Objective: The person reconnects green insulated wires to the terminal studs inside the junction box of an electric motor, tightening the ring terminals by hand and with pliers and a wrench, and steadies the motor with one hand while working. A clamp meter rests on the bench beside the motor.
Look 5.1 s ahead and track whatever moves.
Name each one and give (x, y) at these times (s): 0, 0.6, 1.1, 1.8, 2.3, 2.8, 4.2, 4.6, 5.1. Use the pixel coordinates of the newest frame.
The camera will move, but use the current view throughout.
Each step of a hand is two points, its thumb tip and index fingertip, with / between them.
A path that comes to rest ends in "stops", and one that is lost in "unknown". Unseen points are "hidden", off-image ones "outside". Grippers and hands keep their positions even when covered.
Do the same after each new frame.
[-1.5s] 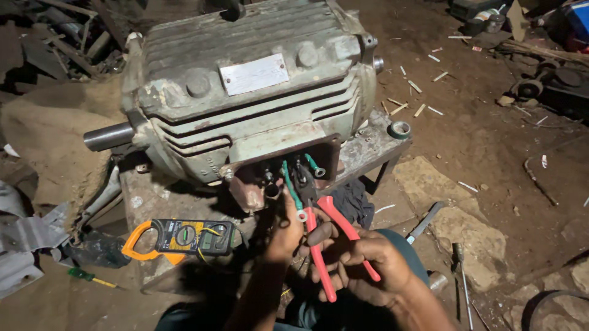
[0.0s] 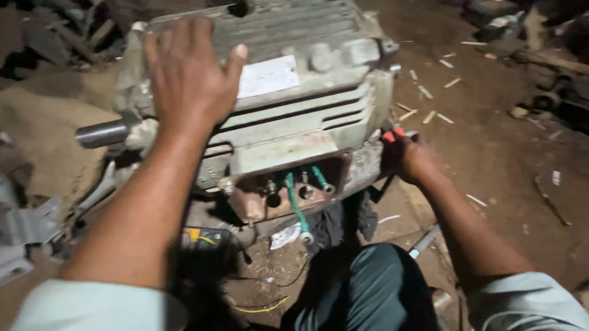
yellow test lead wire: (256, 308) (256, 308) (256, 308) (256, 308) (256, 308) (239, 310) (233, 290) (248, 284) (202, 276)
black test lead with probe: (262, 280) (262, 280) (262, 280) hidden hidden (262, 295) (359, 322) (359, 320) (354, 306)
left hand: (240, 55)/(204, 30) (230, 63)/(201, 38) (277, 189)/(294, 201) (275, 187)/(272, 182) (262, 221)/(264, 216) (229, 263)/(230, 267) (338, 301)/(333, 287) (330, 284)/(330, 277) (237, 271)/(246, 275)
right hand: (380, 144)/(392, 127) (304, 235)/(312, 228) (293, 241)/(300, 237) (290, 243)/(297, 233) (296, 241)/(300, 235) (282, 262)/(287, 249) (367, 291)/(364, 257) (372, 290)/(365, 249) (479, 282)/(473, 265)

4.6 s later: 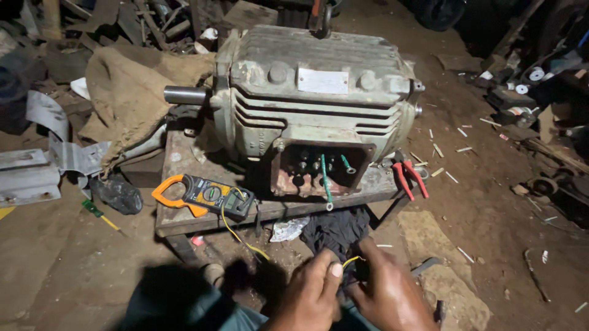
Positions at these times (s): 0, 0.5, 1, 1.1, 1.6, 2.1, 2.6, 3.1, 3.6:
yellow test lead wire: (258, 251) (218, 236) (258, 280) (262, 277) (225, 226) (290, 242) (238, 229) stops
black test lead with probe: (352, 283) (341, 274) (422, 236) (421, 237) (387, 192) (342, 184) (341, 177) (349, 177) (348, 176)
left hand: (330, 261)/(329, 260) (251, 237)/(255, 247) (251, 217)/(257, 220) (258, 207)/(262, 206) (284, 182)/(286, 174) (288, 172)/(286, 165) (290, 168)/(287, 161) (291, 163)/(289, 165) (291, 164)/(288, 167)
right hand: (361, 284)/(364, 247) (455, 305)/(452, 290) (465, 276)/(463, 262) (445, 254)/(443, 242) (348, 208)/(358, 182) (310, 201)/(315, 190) (306, 194)/(311, 180) stops

